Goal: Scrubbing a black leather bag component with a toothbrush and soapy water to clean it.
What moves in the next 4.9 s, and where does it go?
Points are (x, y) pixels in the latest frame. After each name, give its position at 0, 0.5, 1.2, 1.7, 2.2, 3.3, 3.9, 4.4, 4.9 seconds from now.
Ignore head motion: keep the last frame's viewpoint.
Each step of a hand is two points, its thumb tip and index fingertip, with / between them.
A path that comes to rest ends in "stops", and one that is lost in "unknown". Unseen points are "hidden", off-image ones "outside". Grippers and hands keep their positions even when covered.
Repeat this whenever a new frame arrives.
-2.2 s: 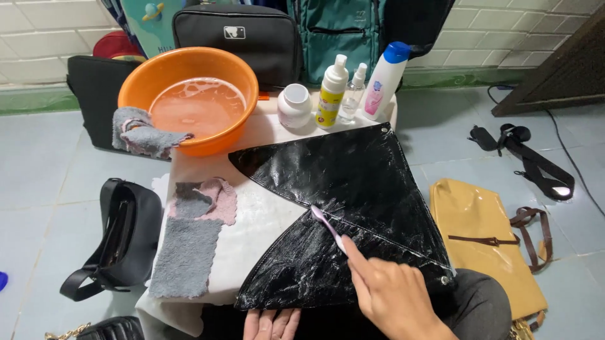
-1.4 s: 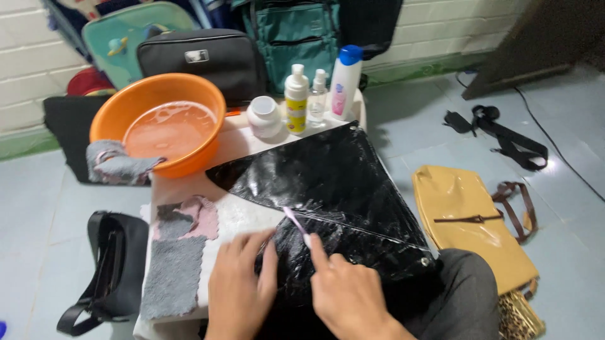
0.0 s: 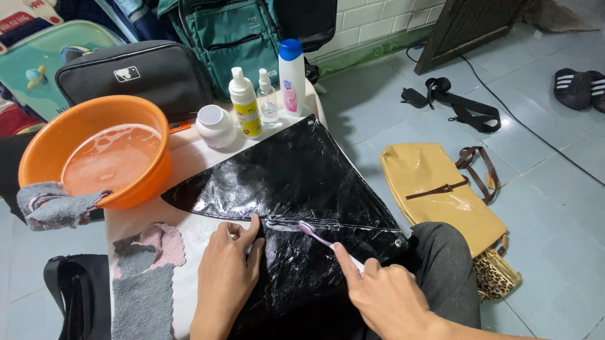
pink and white toothbrush: (329, 245) (281, 248) (322, 249) (361, 228) (339, 225) (333, 199) (330, 138) (307, 147) (301, 140)
left hand: (259, 245)/(257, 219) (259, 247)/(257, 221) (258, 246)/(258, 220) (260, 247)/(260, 222) (257, 246)/(254, 225) (255, 245)/(253, 231) (256, 246)/(253, 232) (258, 244)/(254, 232) (202, 227)/(191, 210)
right hand: (365, 283)/(346, 239) (313, 293)/(297, 245) (347, 291)/(333, 250) (380, 285)/(375, 235) (370, 263)/(358, 223) (358, 231)/(344, 204) (349, 157)/(343, 147) (326, 163)/(320, 146) (314, 163)/(302, 149)

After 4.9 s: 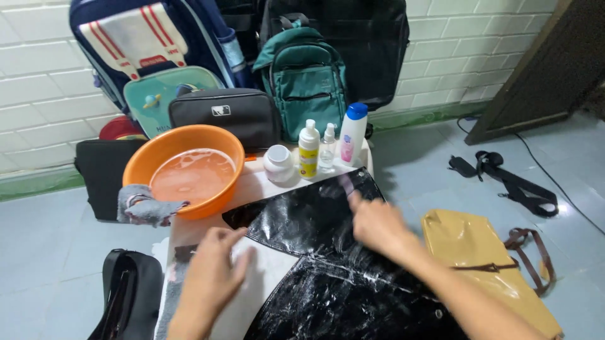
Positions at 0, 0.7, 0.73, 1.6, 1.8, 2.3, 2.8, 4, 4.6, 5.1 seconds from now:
pink and white toothbrush: (352, 193) (303, 202) (302, 201) (249, 238) (255, 245) (281, 233) (304, 216) (318, 232) (301, 233) (355, 197)
left hand: (251, 252)/(244, 235) (226, 239)/(222, 244) (226, 239)/(222, 244) (231, 238)/(227, 243) (232, 238)/(228, 242) (231, 238)/(231, 229) (232, 237)/(230, 223) (232, 236)/(232, 225) stops
right hand: (360, 216)/(350, 200) (314, 232)/(303, 211) (312, 232)/(304, 208) (269, 258)/(263, 231) (280, 263)/(269, 232) (307, 244)/(297, 231) (311, 216)/(327, 226) (329, 221)/(343, 231) (330, 246)/(308, 218) (372, 230)/(349, 205)

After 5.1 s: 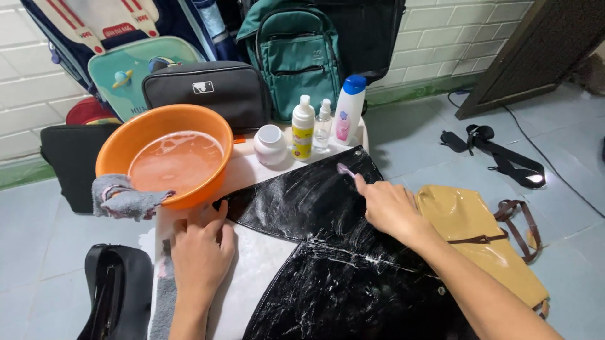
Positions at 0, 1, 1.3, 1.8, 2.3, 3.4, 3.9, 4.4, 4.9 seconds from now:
pink and white toothbrush: (355, 178) (351, 213) (359, 208) (374, 164) (340, 227) (298, 226) (316, 223) (359, 219) (375, 247)
right hand: (375, 212)/(348, 186) (389, 227)/(361, 205) (395, 232)/(369, 201) (386, 193)/(380, 167) (378, 251)/(353, 215) (337, 240)/(305, 223) (364, 228)/(321, 223) (401, 236)/(364, 217) (412, 250)/(375, 240)

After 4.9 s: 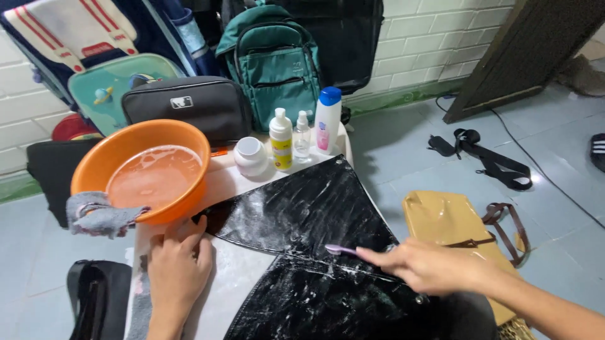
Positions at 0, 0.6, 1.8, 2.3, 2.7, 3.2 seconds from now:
pink and white toothbrush: (354, 252) (402, 258) (360, 181) (343, 206) (341, 199) (315, 223)
right hand: (391, 255)/(355, 246) (425, 242)/(454, 261) (376, 171)/(392, 171) (369, 211)/(357, 209) (372, 209)/(351, 206) (353, 220)/(328, 215)

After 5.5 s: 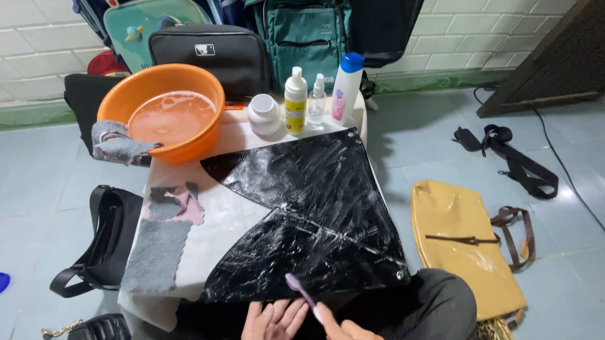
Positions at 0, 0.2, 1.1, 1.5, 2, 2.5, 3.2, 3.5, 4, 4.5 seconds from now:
pink and white toothbrush: hidden (337, 258) (339, 306) (333, 294) (346, 275) (402, 294) (403, 296) (382, 290) (381, 299) (355, 314)
left hand: (271, 311)/(270, 288) (256, 312)/(273, 288) (264, 304)/(287, 310) (283, 295)/(308, 319) (289, 296)/(308, 332) (312, 301)/(350, 291) (347, 297)/(383, 295) (347, 297)/(385, 298) (334, 295)/(356, 323) (337, 296)/(361, 318)

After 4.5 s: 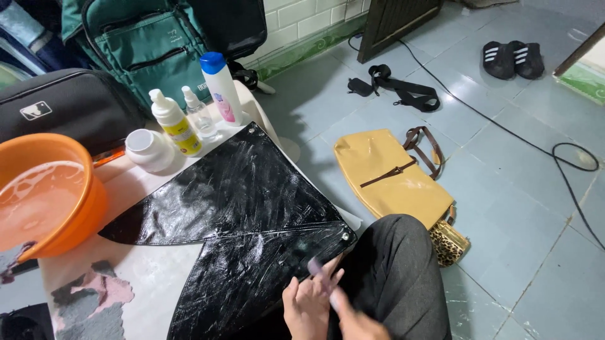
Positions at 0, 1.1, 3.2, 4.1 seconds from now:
pink and white toothbrush: (326, 282) (328, 259) outside (252, 216)
left hand: (294, 281)/(323, 288) (287, 292)/(328, 271) (240, 324)/(274, 304) (225, 323)/(218, 307)
right hand: (348, 313)/(343, 286) (346, 308)/(335, 272) outside (288, 216)/(271, 204)

